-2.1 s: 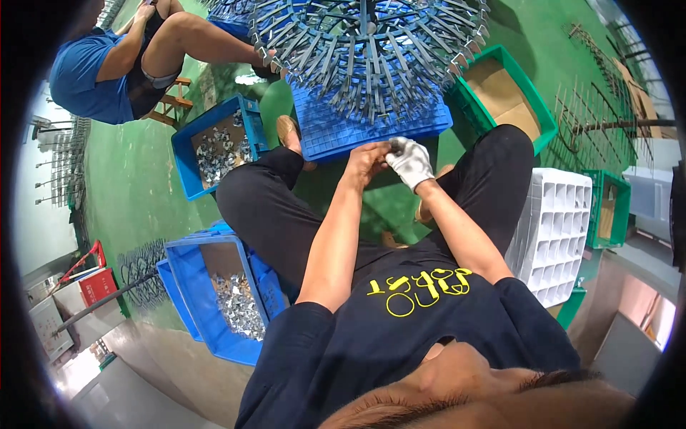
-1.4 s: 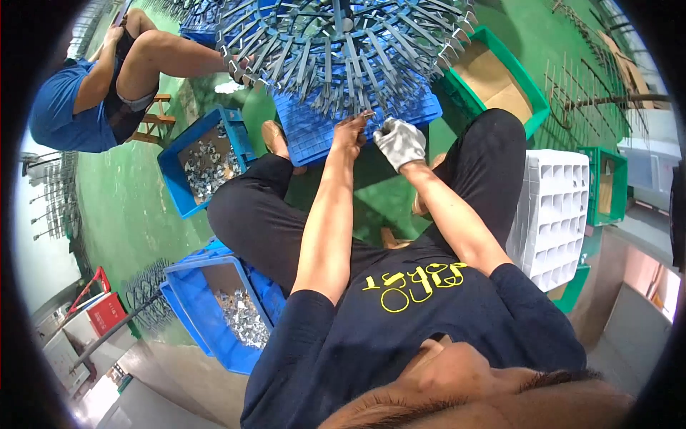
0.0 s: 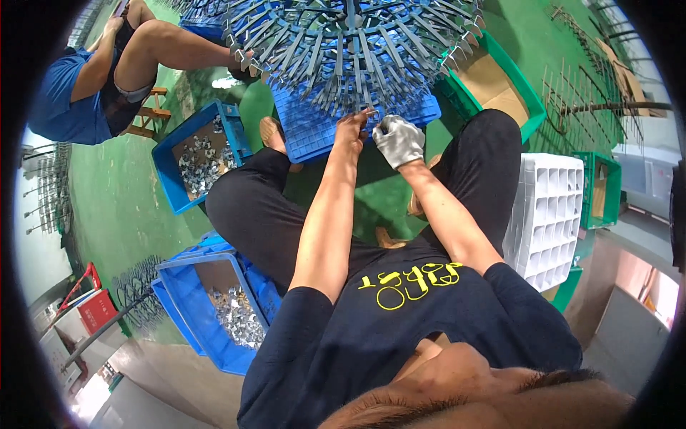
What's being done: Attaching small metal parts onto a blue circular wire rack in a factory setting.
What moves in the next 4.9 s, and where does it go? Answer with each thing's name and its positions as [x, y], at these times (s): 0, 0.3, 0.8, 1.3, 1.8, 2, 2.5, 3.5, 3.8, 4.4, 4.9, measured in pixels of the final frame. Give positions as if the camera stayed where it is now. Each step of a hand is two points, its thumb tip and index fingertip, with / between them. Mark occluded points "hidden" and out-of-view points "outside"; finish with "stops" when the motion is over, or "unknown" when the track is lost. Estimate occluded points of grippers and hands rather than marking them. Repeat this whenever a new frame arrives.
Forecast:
few small metal parts: hidden hidden hidden hidden [367, 156] [373, 155] [393, 145] [406, 101] [406, 101] [407, 102] [412, 99]
small metal hook tool: [382, 127] [381, 125] [381, 125] [382, 123] [396, 127] [403, 129] [424, 136] [433, 97] stops
left hand: [368, 112]/[367, 112] [367, 111]/[366, 111] [368, 111]/[367, 111] [366, 111]/[367, 112] [350, 133]/[365, 135] [358, 136]/[377, 135] [387, 132]/[395, 122] [395, 79]/[399, 81] [398, 80]/[400, 81] [397, 80]/[400, 82] [403, 80]/[404, 82]
right hand: [379, 126]/[386, 130] [378, 128]/[384, 129] [378, 128]/[384, 129] [377, 125]/[384, 128] [388, 139]/[393, 141] [392, 151]/[393, 148] [417, 145]/[413, 139] [431, 98]/[431, 94] stops

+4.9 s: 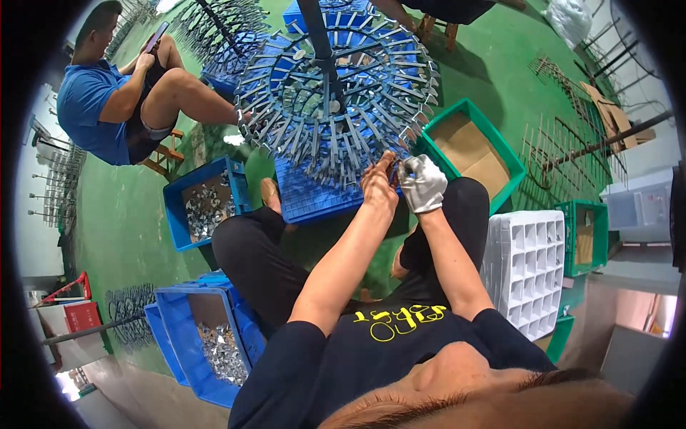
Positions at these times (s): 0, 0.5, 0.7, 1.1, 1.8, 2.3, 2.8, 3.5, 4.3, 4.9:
few small metal parts: [391, 171] [390, 171] [390, 170] [387, 170] [187, 316] hidden hidden hidden hidden hidden
handful of small silver metal parts: hidden hidden hidden hidden hidden [249, 351] [219, 336] [196, 325] [362, 227] [369, 220]
small metal hook tool: [407, 171] [404, 166] [404, 164] [415, 152] hidden hidden hidden hidden [390, 217] [389, 208]
left hand: [384, 154]/[385, 155] [381, 154]/[382, 154] [384, 153]/[382, 154] [377, 157]/[379, 159] [193, 308]/[188, 303] [257, 335]/[248, 332] [208, 327]/[215, 325] [183, 317]/[182, 308] [360, 208]/[365, 199] [368, 202]/[370, 195]
right hand: [403, 165]/[406, 166] [404, 163]/[407, 161] [406, 162]/[408, 161] [412, 152]/[414, 149] [422, 155]/[423, 151] [387, 189]/[383, 187] [383, 186]/[382, 182] [391, 193]/[389, 189] [379, 221]/[380, 213] [381, 210]/[381, 210]

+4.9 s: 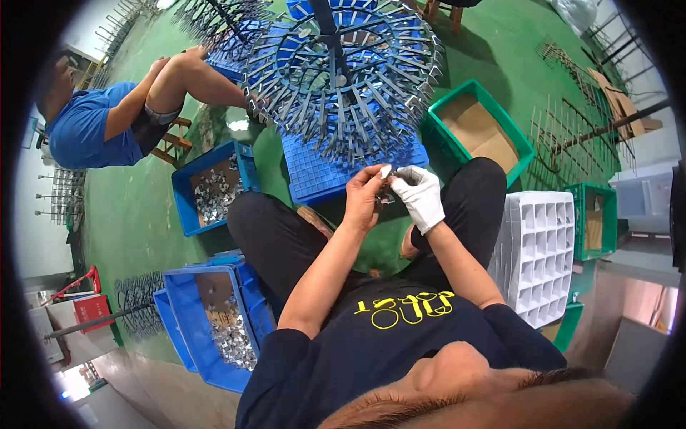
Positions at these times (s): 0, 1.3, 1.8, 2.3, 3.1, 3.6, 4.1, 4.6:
handful of small silver metal parts: [383, 191] [380, 170] [381, 169] [378, 169] [368, 194] [361, 194] [356, 178] [354, 173]
small metal hook tool: [403, 178] [399, 157] [398, 154] [397, 153] [395, 188] [384, 181] [388, 164] [388, 166]
left hand: [381, 172]/[383, 166] [377, 145]/[374, 145] [379, 145]/[375, 146] [378, 144]/[375, 145] [367, 169]/[374, 168] [370, 176]/[367, 178] [366, 154]/[366, 161] [362, 148]/[362, 151]
right hand: [395, 180]/[395, 180] [398, 153]/[400, 151] [399, 154]/[403, 152] [398, 152]/[403, 152] [386, 195]/[382, 187] [388, 182]/[387, 177] [390, 168]/[395, 170] [388, 166]/[394, 170]

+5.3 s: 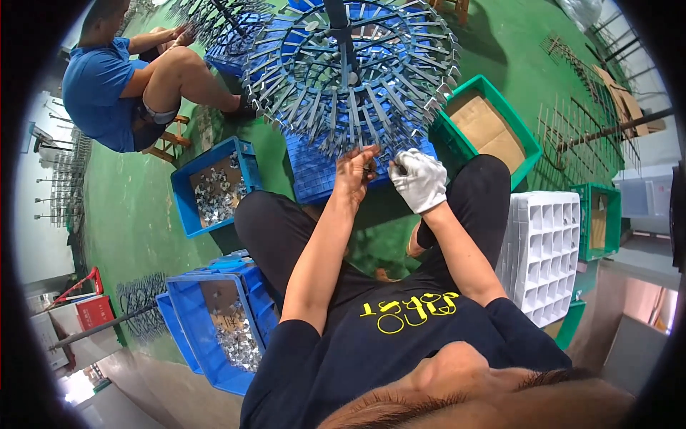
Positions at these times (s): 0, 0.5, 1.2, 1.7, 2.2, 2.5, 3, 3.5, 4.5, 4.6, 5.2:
handful of small silver metal parts: [368, 169] [368, 169] [350, 191] [350, 200] [355, 187] [351, 168] [353, 168] [354, 167] [358, 199] [361, 198] [375, 197]
small metal hook tool: [398, 166] [394, 163] [381, 191] [382, 187] [381, 177] [379, 172] [376, 171] [376, 168] [397, 176] [401, 187] [410, 195]
left hand: [372, 152]/[372, 147] [373, 149]/[375, 147] [342, 169]/[350, 166] [350, 176]/[359, 174] [363, 165]/[363, 170] [357, 147]/[359, 151] [362, 146]/[361, 149] [363, 146]/[363, 148] [346, 174]/[360, 169] [348, 173]/[363, 167] [365, 174]/[381, 167]
right hand: [396, 164]/[403, 168] [394, 161]/[400, 165] [373, 197]/[374, 193] [376, 190]/[375, 186] [377, 182]/[383, 183] [378, 173]/[386, 180] [376, 167]/[385, 173] [376, 164]/[384, 169] [390, 177]/[391, 172] [393, 189]/[393, 182] [402, 202]/[398, 196]

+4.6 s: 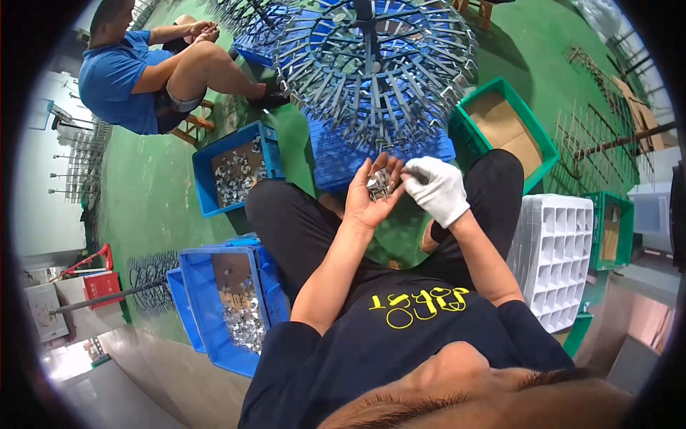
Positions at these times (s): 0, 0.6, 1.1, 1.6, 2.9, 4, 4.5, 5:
handful of small silver metal parts: [378, 184] [391, 184] [398, 190] [410, 154] [418, 136] [399, 169] [393, 175] [394, 181]
small metal hook tool: [417, 175] [426, 184] [429, 183] [449, 136] [440, 127] [425, 165] stops
left hand: [368, 160]/[382, 156] [383, 161]/[399, 155] [405, 167]/[409, 172] [421, 130]/[421, 135] [411, 114]/[411, 116] [390, 143]/[410, 138] [389, 155]/[408, 143] [392, 158]/[406, 150]
right hand: [409, 176]/[410, 170] [418, 190]/[414, 184] [424, 176]/[423, 173] [449, 140]/[451, 136] [439, 127]/[442, 126] [421, 172]/[417, 156] [419, 169]/[418, 163] [419, 162]/[424, 163]

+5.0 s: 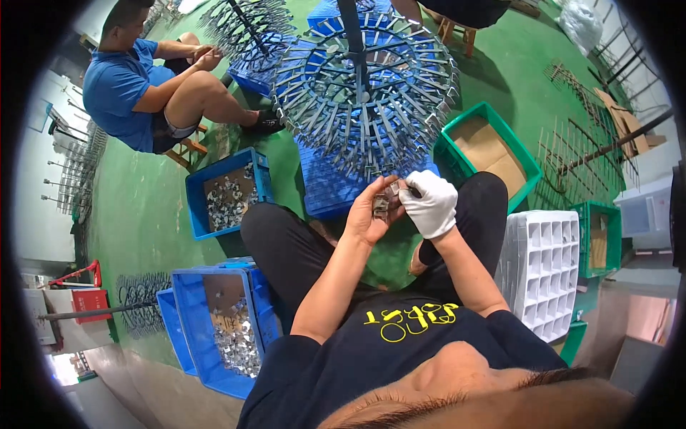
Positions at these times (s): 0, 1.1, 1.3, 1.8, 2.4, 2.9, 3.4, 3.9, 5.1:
handful of small silver metal parts: [383, 205] [375, 197] [384, 192] [386, 173] [388, 168] [385, 175] [376, 203] [368, 203] [371, 171]
small metal hook tool: [411, 191] [410, 184] [410, 179] [417, 166] [413, 162] [414, 161] [400, 196] [404, 186] [396, 169]
left hand: [381, 183]/[394, 175] [389, 186]/[389, 178] [394, 174]/[392, 172] [391, 144]/[388, 152] [390, 145]/[381, 150] [385, 148]/[388, 155] [372, 181]/[383, 182] [381, 190]/[383, 187] [378, 151]/[375, 152]
right hand: [406, 186]/[411, 187] [407, 184]/[410, 182] [408, 179]/[412, 179] [415, 165]/[420, 167] [412, 160]/[416, 162] [415, 162]/[418, 161] [400, 199]/[392, 189] [401, 188]/[402, 186] [397, 164]/[402, 170]

